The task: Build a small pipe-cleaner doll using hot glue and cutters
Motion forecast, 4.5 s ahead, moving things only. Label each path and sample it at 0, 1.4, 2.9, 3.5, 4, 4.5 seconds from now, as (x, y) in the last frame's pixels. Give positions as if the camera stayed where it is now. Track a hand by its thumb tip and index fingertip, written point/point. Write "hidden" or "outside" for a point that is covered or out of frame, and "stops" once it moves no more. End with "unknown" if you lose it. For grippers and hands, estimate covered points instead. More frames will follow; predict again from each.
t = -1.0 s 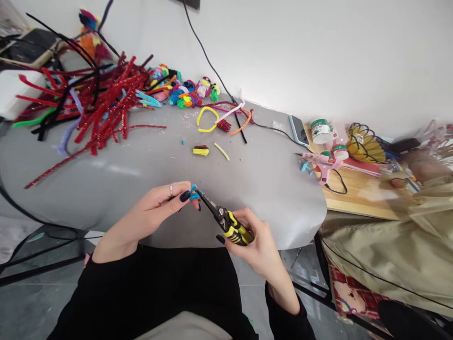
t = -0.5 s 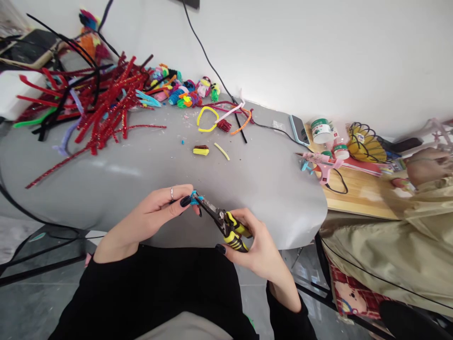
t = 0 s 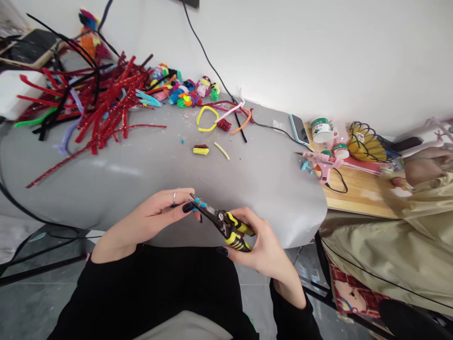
blue pipe-cleaner piece: (198, 202) (193, 196) (210, 121) (219, 102) (221, 107) (222, 107)
yellow and black cutters: (226, 225) (243, 195) (261, 152) stops
pink hot glue gun: (321, 162) (321, 162) (324, 98) (260, 91) (257, 96) (256, 96)
left hand: (199, 203)/(199, 222) (197, 192)/(196, 203) (210, 121)/(211, 122) (220, 104)/(216, 101) (220, 105)/(222, 104) (218, 106)/(223, 101)
right hand: (225, 249)/(223, 222) (239, 211)/(248, 192) (300, 111)/(327, 89) (252, 110)/(263, 113) stops

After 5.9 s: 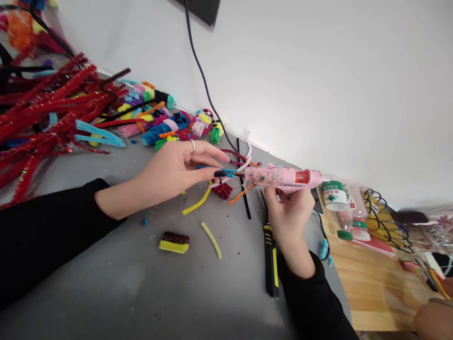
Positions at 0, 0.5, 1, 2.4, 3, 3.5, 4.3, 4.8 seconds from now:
blue pipe-cleaner piece: (226, 173) (226, 172) (227, 171) (235, 192) (232, 193) (228, 190) (226, 192) (232, 187)
pink hot glue gun: (283, 178) (283, 177) (288, 177) (300, 183) stops
left hand: (221, 172)/(225, 163) (218, 171)/(226, 162) (217, 169)/(227, 161) (227, 185)/(230, 194) (230, 189)/(232, 193) (229, 192)/(236, 195) (232, 192)/(232, 198) (229, 191)/(238, 187)
right hand: (269, 183)/(275, 183) (271, 182)/(274, 178) (274, 182)/(278, 177) (247, 198)/(245, 191) (248, 201)/(240, 198) (247, 199)/(239, 198) (248, 199)/(236, 196) (255, 195)/(248, 191)

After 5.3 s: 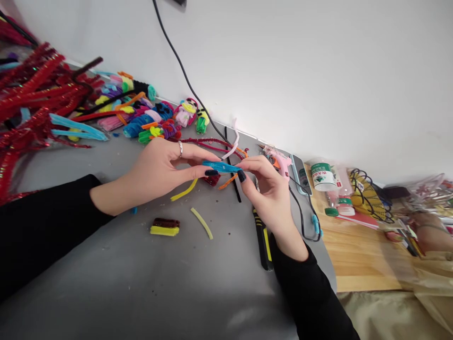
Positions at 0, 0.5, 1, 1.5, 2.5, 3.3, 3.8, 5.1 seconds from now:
blue pipe-cleaner piece: (222, 167) (223, 167) (224, 171) (225, 174) (220, 176) (212, 177) (219, 173) (220, 175)
left hand: (208, 166)/(220, 162) (210, 163)/(215, 163) (214, 168)/(217, 171) (217, 173)/(220, 175) (216, 175)/(219, 180) (213, 176)/(218, 184) (210, 172)/(218, 171) (211, 171)/(217, 174)
right hand: (242, 176)/(235, 171) (230, 183)/(229, 161) (231, 179)/(224, 172) (230, 181)/(223, 177) (227, 186)/(219, 180) (226, 182)/(216, 186) (229, 181)/(218, 178) (228, 181)/(220, 182)

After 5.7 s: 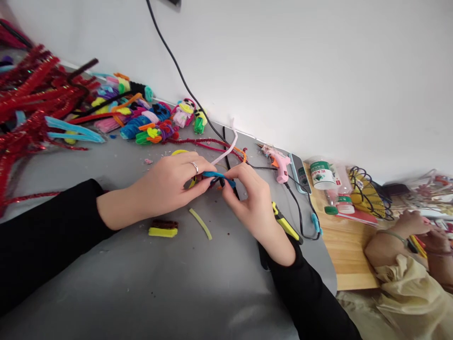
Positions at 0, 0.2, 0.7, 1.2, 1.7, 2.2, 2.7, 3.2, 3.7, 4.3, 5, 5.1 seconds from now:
blue pipe-cleaner piece: (217, 176) (217, 175) (219, 176) (217, 176) (218, 177) (217, 177) (218, 177) (224, 179) (223, 181) (219, 165) (215, 161) (212, 162)
pink hot glue gun: (279, 161) (279, 161) (279, 161) (279, 161) (279, 161) (279, 161) (279, 161) (279, 161) (279, 161) (281, 157) (281, 139) (273, 140)
left hand: (209, 175)/(217, 178) (208, 175)/(217, 178) (209, 171)/(210, 178) (210, 171)/(206, 181) (209, 171)/(211, 180) (209, 170)/(212, 178) (210, 171)/(212, 180) (216, 186)/(219, 192) (212, 182)/(226, 182) (207, 168)/(214, 161) (210, 157)/(215, 153) (209, 157)/(217, 153)
right hand: (226, 179)/(222, 186) (226, 180)/(223, 187) (223, 180)/(214, 177) (222, 182)/(212, 184) (222, 182)/(212, 181) (223, 182)/(214, 183) (222, 183)/(218, 185) (228, 179)/(223, 182) (227, 177)/(221, 173) (279, 160)/(285, 166) (276, 156)/(286, 153) (268, 158)/(278, 153)

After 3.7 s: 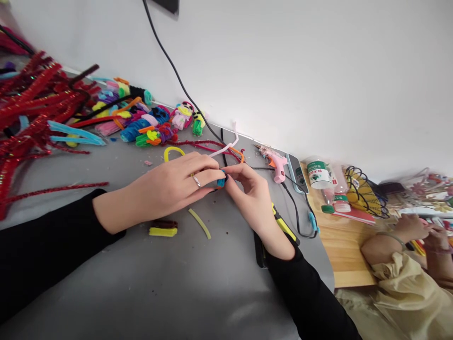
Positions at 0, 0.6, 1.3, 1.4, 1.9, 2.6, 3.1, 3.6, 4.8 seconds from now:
blue pipe-cleaner piece: (221, 181) (217, 166) (213, 162) (210, 163) (204, 156) (207, 155) (205, 155) (205, 157) (205, 161)
pink hot glue gun: (276, 161) (277, 158) (277, 140) (268, 141) (254, 148) stops
left hand: (210, 183)/(223, 183) (205, 169)/(212, 162) (208, 158)/(213, 154) (207, 159)/(215, 154) (201, 157)/(210, 152) (208, 151)/(203, 162) (208, 149)/(205, 157) (209, 155)/(205, 162) (211, 159)/(202, 167)
right hand: (224, 178)/(219, 173) (276, 160)/(282, 166) (272, 156)/(282, 154) (264, 159)/(274, 154) (252, 166)/(262, 157) (249, 165)/(259, 158) (248, 165)/(257, 157) (256, 165)/(259, 152) (261, 164)/(260, 150)

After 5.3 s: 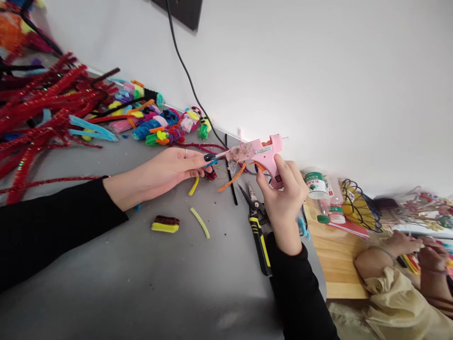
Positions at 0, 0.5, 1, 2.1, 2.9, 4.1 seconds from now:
blue pipe-cleaner piece: (210, 163) (210, 163) (215, 167) (220, 173) (220, 172) (216, 182)
pink hot glue gun: (260, 153) (260, 153) (265, 165) stops
left hand: (217, 162)/(207, 168) (215, 160)/(208, 167) (221, 185)/(220, 164) (218, 186)/(226, 168) (217, 181)/(226, 165) (214, 180)/(220, 178)
right hand: (265, 169)/(266, 156) (266, 169)/(267, 156) (262, 171)/(269, 172) (245, 175)/(237, 173) (238, 178)/(227, 176) (218, 188)/(221, 189)

